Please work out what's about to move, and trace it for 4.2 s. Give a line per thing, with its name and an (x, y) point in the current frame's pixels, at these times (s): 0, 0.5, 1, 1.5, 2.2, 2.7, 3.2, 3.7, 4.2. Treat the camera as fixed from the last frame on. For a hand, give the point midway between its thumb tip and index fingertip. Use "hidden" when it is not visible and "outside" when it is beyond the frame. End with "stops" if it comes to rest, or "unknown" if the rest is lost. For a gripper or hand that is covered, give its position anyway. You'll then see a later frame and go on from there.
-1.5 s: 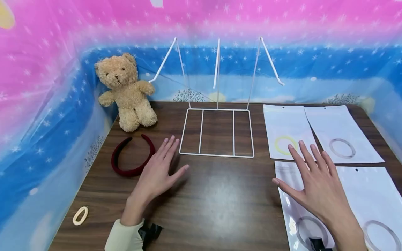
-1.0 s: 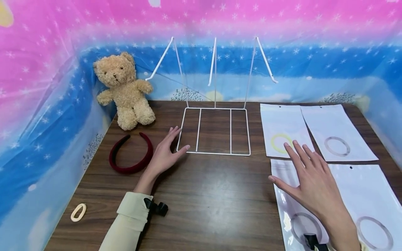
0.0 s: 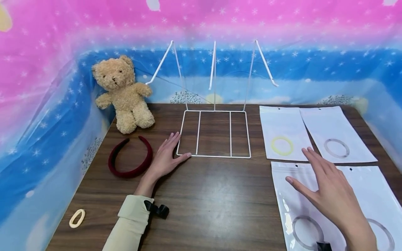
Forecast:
white pouch with dark gray bangle: (305, 207) (305, 207) (305, 207) (305, 207) (306, 206) (306, 206) (300, 208) (295, 206) (285, 202)
right hand: (288, 163) (314, 173) (320, 188) (317, 193) (310, 198) (310, 197) (304, 198) (302, 197) (297, 194)

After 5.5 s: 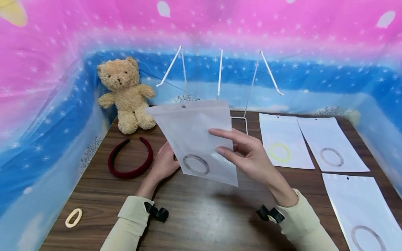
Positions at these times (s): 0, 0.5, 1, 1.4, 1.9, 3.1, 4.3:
white pouch with dark gray bangle: (199, 142) (175, 133) (175, 131) (173, 128) (175, 126) (181, 112) (185, 94)
left hand: (183, 151) (172, 156) unknown
right hand: (211, 143) (189, 131) (186, 128) (183, 125) (185, 122) (189, 111) (191, 94)

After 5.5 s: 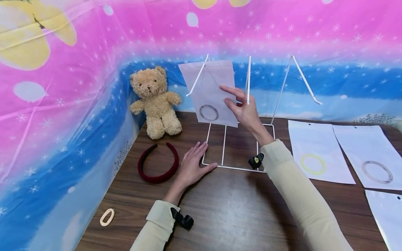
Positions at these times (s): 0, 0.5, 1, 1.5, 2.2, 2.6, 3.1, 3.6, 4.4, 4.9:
white pouch with yellow bangle: (318, 150) (318, 150) (318, 150) (318, 150) (318, 150) (318, 150) (320, 150) (320, 152) (322, 146) (327, 144)
right hand: (219, 96) (222, 102) (244, 115) (287, 137) (329, 149) (328, 150) (323, 150) (316, 152) (321, 146) (328, 148)

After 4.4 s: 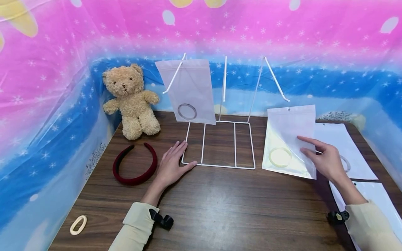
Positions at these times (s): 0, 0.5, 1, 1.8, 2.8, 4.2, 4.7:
white pouch with yellow bangle: (290, 142) (294, 139) (294, 148) (259, 147) (230, 136) (228, 132) (226, 113)
right hand: (291, 142) (297, 143) (300, 154) (267, 154) (242, 143) (238, 134) (234, 120)

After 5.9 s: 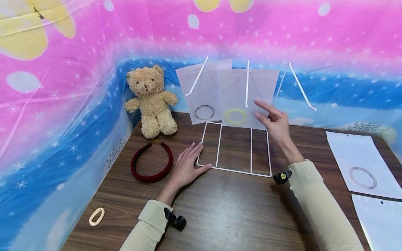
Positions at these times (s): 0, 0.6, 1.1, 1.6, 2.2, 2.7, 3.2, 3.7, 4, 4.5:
white pouch with mottled pinkish bangle: (362, 162) (362, 162) (362, 162) (362, 162) (362, 162) (366, 160) (368, 159) (362, 160) (360, 158) (358, 146)
right hand: (251, 110) (262, 124) (282, 135) (324, 156) (378, 165) (376, 169) (363, 169) (358, 166) (355, 160) (352, 154)

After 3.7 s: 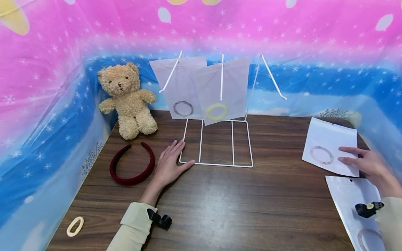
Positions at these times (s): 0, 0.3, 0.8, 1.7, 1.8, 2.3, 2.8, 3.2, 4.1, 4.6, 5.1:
white pouch with mottled pinkish bangle: (330, 146) (328, 144) (324, 134) (311, 132) (308, 133) (298, 144) (299, 142) (295, 139) (284, 130) (275, 124) (273, 124)
right hand: (329, 151) (327, 146) (323, 141) (313, 147) (312, 148) (305, 157) (303, 156) (301, 153) (292, 139) (283, 133) (277, 127)

